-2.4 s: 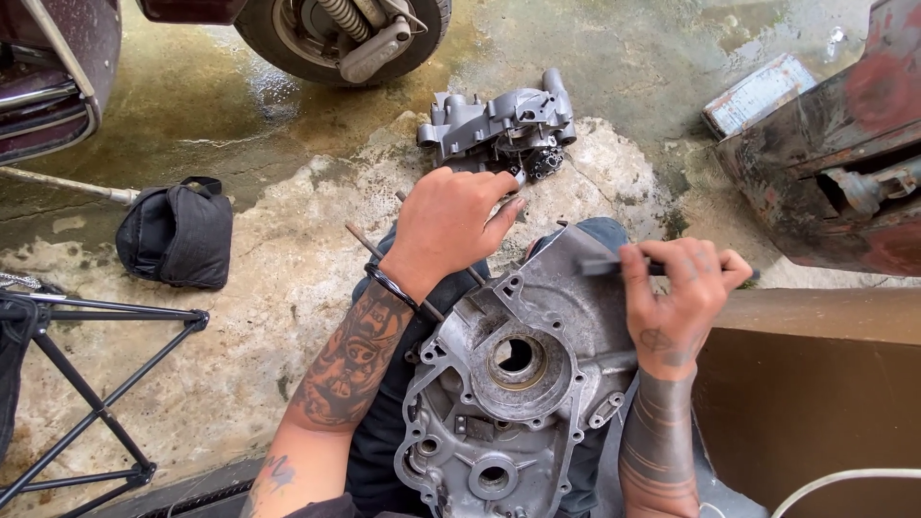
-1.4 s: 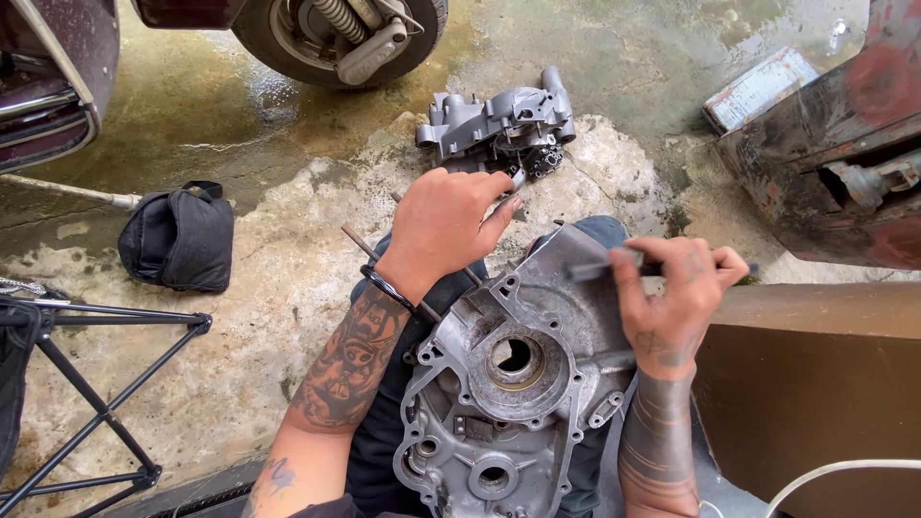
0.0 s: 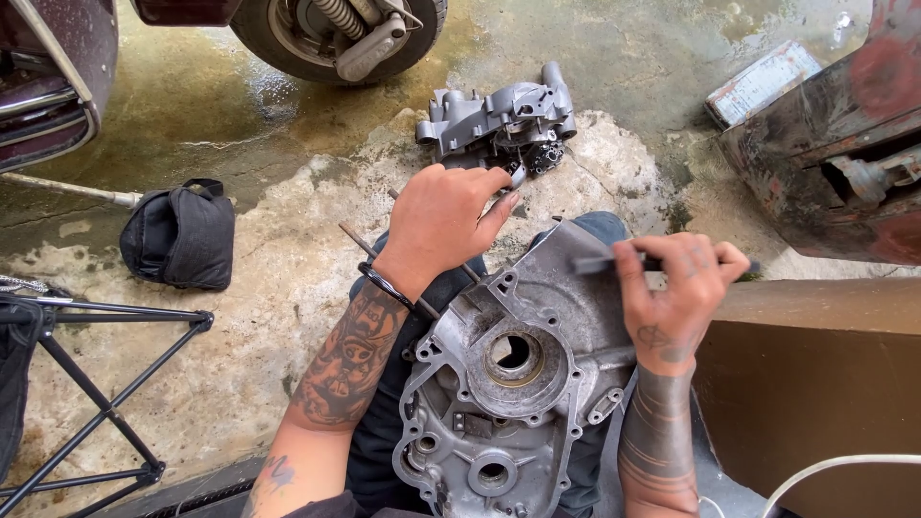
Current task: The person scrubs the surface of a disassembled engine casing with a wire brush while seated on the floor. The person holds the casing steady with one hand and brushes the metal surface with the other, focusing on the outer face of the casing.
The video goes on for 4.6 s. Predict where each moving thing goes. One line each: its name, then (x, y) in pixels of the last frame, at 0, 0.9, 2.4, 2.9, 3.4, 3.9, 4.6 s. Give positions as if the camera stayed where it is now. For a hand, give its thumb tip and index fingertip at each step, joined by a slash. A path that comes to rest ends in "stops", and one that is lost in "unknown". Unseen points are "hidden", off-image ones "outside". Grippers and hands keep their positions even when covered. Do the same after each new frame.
wire brush: (662, 265) (651, 277) (636, 270) (647, 268) (664, 266) (651, 265) (664, 263)
right hand: (613, 236)/(627, 243) (594, 258)/(611, 262) (579, 256)/(597, 258) (599, 244)/(613, 248) (635, 233)/(642, 239) (604, 239)/(616, 243) (629, 227)/(639, 237)

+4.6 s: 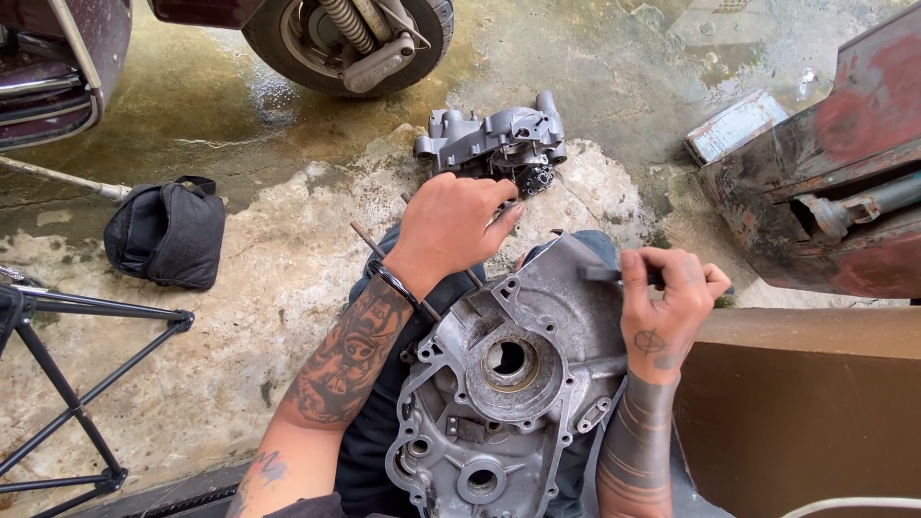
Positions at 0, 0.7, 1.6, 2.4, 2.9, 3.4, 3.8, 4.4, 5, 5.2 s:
wire brush: (655, 281) (651, 279) (646, 283) (633, 285) (630, 284) (644, 281) (658, 284) (640, 291) (639, 293) (658, 289)
left hand: (519, 207)/(514, 193) (518, 209)/(513, 193) (517, 209)/(511, 196) (518, 209)/(513, 194) (518, 210)/(513, 194) (517, 208)/(514, 193) (518, 210)/(514, 193) (521, 215)/(510, 203) (518, 214)/(506, 206) (517, 219)/(502, 213)
right hand: (623, 245)/(632, 255) (623, 245)/(630, 253) (608, 251)/(617, 261) (591, 259)/(600, 267) (589, 263)/(597, 269) (617, 249)/(625, 256) (629, 247)/(637, 255) (601, 267)/(608, 282) (595, 268)/(610, 282) (636, 255)/(639, 275)

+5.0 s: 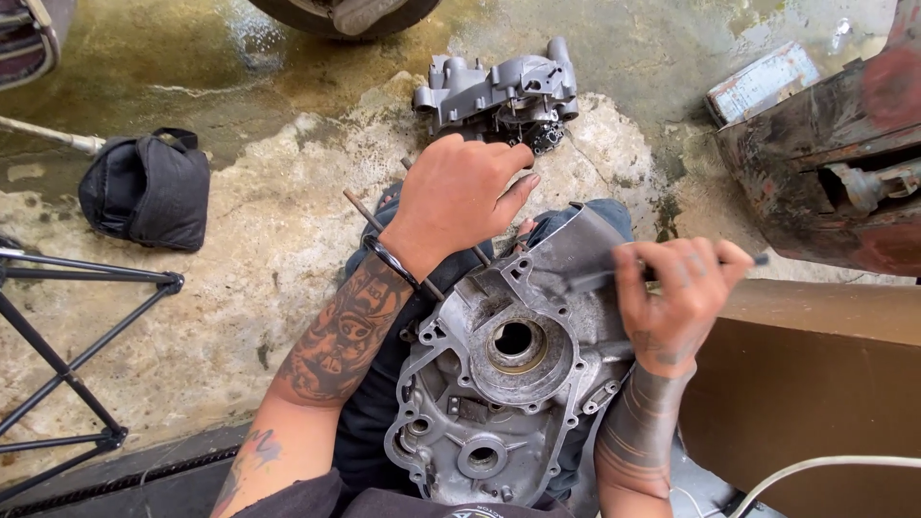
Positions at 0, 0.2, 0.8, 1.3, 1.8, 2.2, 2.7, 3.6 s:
wire brush: (665, 272) (687, 268) (682, 295) (715, 312) (690, 345) (699, 361) (704, 361) (668, 368)
grey engine casing half with long studs: (514, 360) (513, 360) (511, 356) (522, 356) (522, 354) (524, 352) (523, 351) (533, 349)
right hand: (618, 242)/(632, 258) (666, 230)/(665, 251) (637, 271)/(650, 281) (673, 282)/(683, 283) (637, 313)/(648, 316) (669, 314)/(678, 321) (681, 315)/(684, 321) (674, 366)/(663, 363)

